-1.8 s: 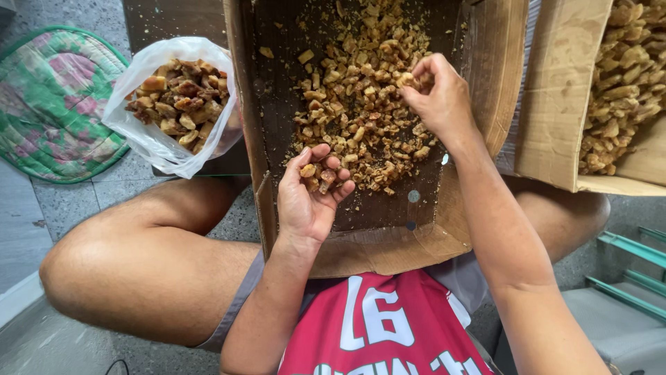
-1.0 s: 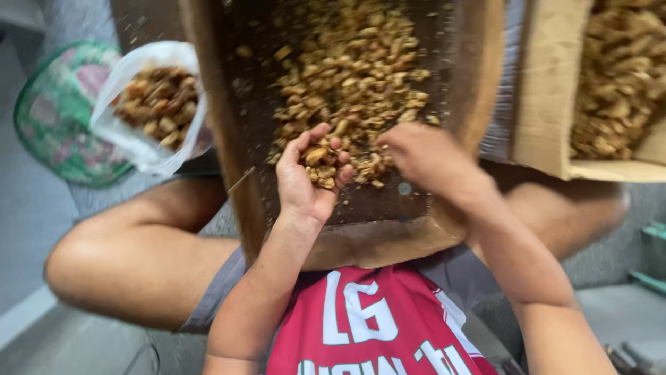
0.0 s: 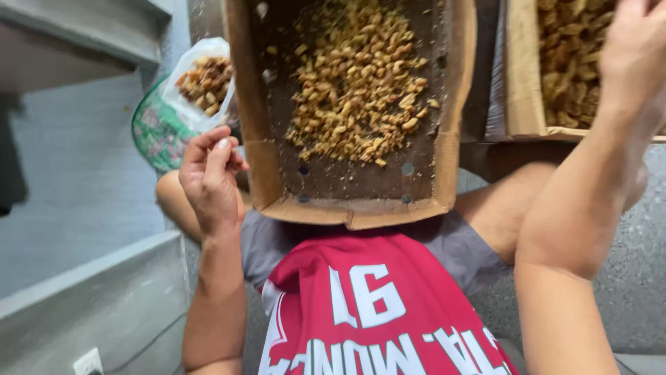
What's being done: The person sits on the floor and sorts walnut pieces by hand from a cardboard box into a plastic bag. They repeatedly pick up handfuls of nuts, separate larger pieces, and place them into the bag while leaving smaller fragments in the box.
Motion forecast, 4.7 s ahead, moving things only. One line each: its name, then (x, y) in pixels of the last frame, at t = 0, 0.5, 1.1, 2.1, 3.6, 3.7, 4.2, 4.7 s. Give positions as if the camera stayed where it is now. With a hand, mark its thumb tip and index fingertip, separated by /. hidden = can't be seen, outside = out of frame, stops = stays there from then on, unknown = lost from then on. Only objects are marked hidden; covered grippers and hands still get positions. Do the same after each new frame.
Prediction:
small golden nut pieces: hidden hidden hidden hidden hidden hidden (402, 58) (419, 59)
left hand: (222, 139)/(223, 128) (255, 131)/(257, 121) (286, 78)/(286, 68) (263, 14)/outside (261, 12)/outside (263, 13)/outside (262, 15)/outside (263, 12)/outside
right hand: (637, 5)/(635, 13) (620, 44)/(613, 32) (386, 168)/(384, 153) (346, 87)/(353, 74) (408, 69)/(412, 62) (410, 70)/(412, 62) (391, 42)/(388, 53) (420, 44)/(424, 43)

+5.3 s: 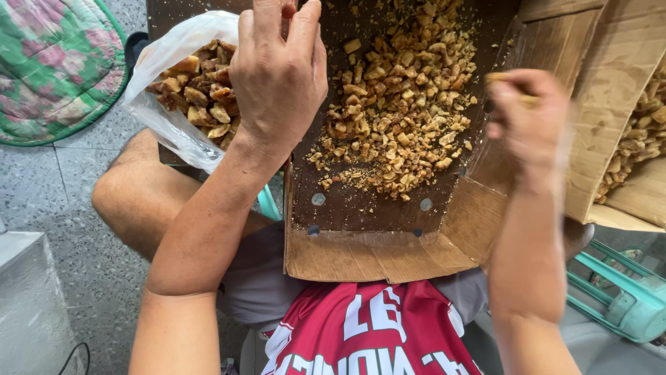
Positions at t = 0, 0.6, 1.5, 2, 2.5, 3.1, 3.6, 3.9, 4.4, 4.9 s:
handful of golden-brown nut pieces: hidden hidden hidden hidden hidden (473, 153) (482, 156) (403, 217) (355, 188) (345, 187)
right hand: (502, 92)/(504, 87) (456, 151)/(456, 142) (444, 156)/(456, 148) (380, 122)/(369, 112) (444, 139)/(439, 139) (484, 131)/(471, 128) (488, 145)/(478, 132) (436, 216)/(424, 197) (390, 94)/(393, 69) (358, 91)/(346, 78)

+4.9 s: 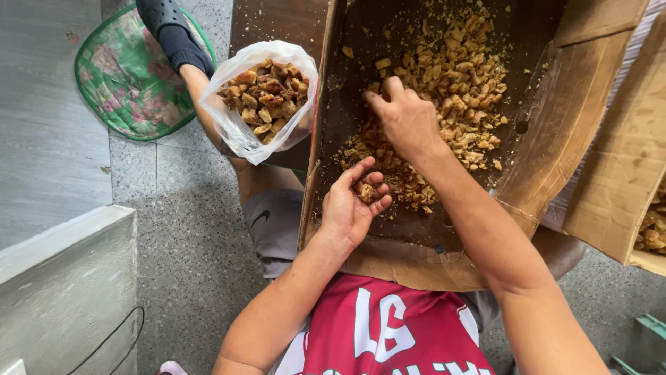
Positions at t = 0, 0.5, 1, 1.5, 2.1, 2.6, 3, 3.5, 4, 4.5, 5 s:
handful of golden-brown nut pieces: (365, 191) (370, 189) (363, 190) (367, 195) (372, 200) (397, 228) (394, 229) (385, 223) (366, 212) (360, 206) (367, 202)
elongated golden nut piece: hidden hidden hidden (451, 167) (452, 187) (465, 215) (456, 229) hidden hidden hidden hidden
left hand: (358, 167)/(370, 161) (356, 159)/(378, 163) (354, 163)/(377, 163) (358, 165)/(385, 166) (368, 172)/(394, 171) (406, 209)/(424, 202) (403, 202)/(417, 195) (384, 199)/(402, 197) (357, 181)/(384, 181) (352, 178)/(374, 173) (354, 174)/(379, 172)
right hand: (386, 105)/(376, 94) (391, 105)/(385, 94) (365, 82)/(363, 66) (469, 167)/(440, 161) (435, 195)/(445, 174) (452, 225)/(448, 198) (439, 240)/(443, 207) (412, 209)/(410, 192) (453, 53)/(453, 53) (411, 78)/(400, 70) (391, 173)/(388, 160)

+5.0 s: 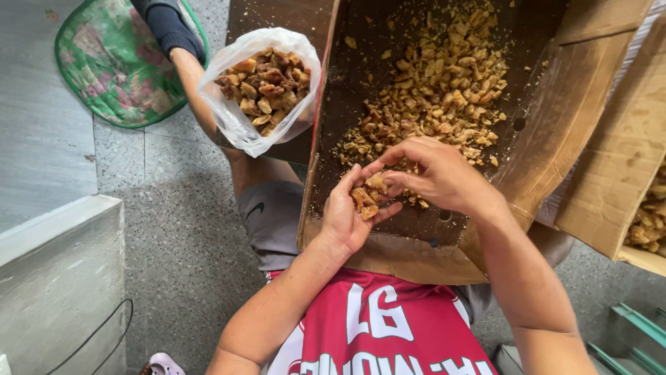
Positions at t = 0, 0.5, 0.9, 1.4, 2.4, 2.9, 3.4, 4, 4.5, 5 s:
handful of golden-brown nut pieces: (367, 197) (352, 203) (429, 196) hidden hidden hidden hidden hidden hidden hidden
handful of golden-brown nut pieces: hidden hidden hidden hidden hidden (414, 199) (406, 201) (398, 203) stops
left hand: (355, 169)/(379, 167) (342, 175)/(363, 171) (429, 163)/(452, 162) (458, 135)/(469, 122) (377, 177)/(388, 168) (392, 184)/(409, 178) (398, 199)/(403, 175) (399, 190)/(405, 173) (400, 190)/(406, 173) (400, 177)/(410, 171)
right hand: (393, 168)/(390, 155) (386, 145)/(390, 131) (469, 224)/(471, 216) (489, 213)/(487, 199) (452, 130)/(455, 120) (418, 209)/(418, 189) (485, 110)/(492, 99) (497, 96)/(504, 86) (485, 115)/(489, 110) (486, 147)/(495, 145)

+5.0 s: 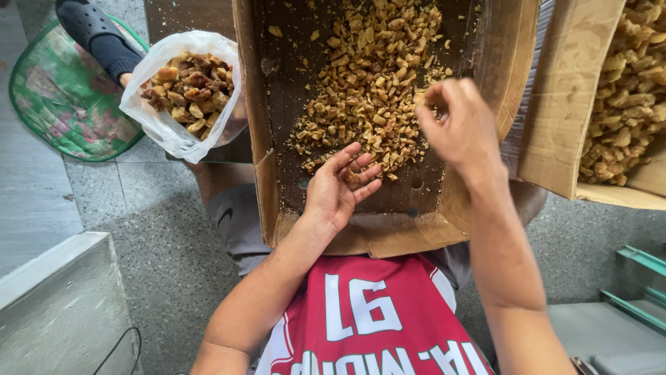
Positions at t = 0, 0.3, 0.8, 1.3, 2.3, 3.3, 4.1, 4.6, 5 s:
handful of golden-brown nut pieces: (350, 176) (353, 177) (356, 187) (347, 179) (334, 182) (349, 182) hidden hidden hidden
left hand: (345, 154)/(357, 145) (345, 153)/(360, 147) (351, 158)/(367, 152) (340, 147)/(361, 153) (313, 156)/(335, 154) (324, 158)/(343, 155) outside (336, 158)/(338, 142) (327, 144)/(333, 135)
right hand: (423, 105)/(433, 101) (420, 118)/(428, 117) (424, 92)/(427, 88) (400, 30)/(396, 20) (372, 95)/(368, 85) (357, 165)/(365, 152) (397, 198)/(395, 188) (412, 167)/(412, 154) (388, 124)/(386, 107)

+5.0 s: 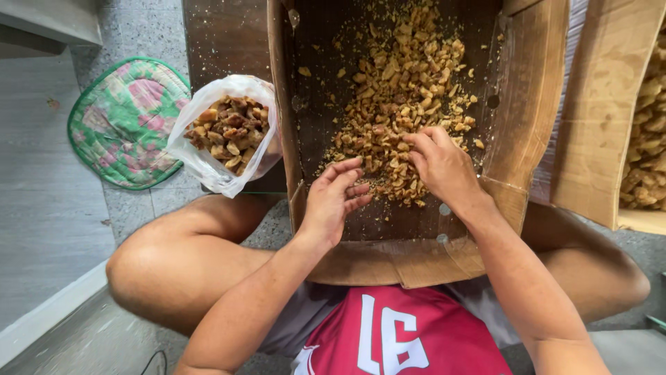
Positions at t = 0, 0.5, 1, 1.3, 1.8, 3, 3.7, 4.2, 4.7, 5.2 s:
left hand: (353, 173)/(359, 164) (340, 154)/(346, 146) (332, 143)/(340, 139) (331, 144)/(341, 138) (327, 146)/(347, 141) (342, 157)/(355, 147) stops
right hand: (411, 153)/(409, 137) (360, 135)/(361, 102) (370, 69)/(364, 53) (370, 68)/(367, 58) (352, 118)/(350, 109) (397, 105)/(402, 96) (426, 126)/(413, 118) (405, 100)/(410, 98) (368, 92)/(376, 88) (354, 72)/(358, 56)

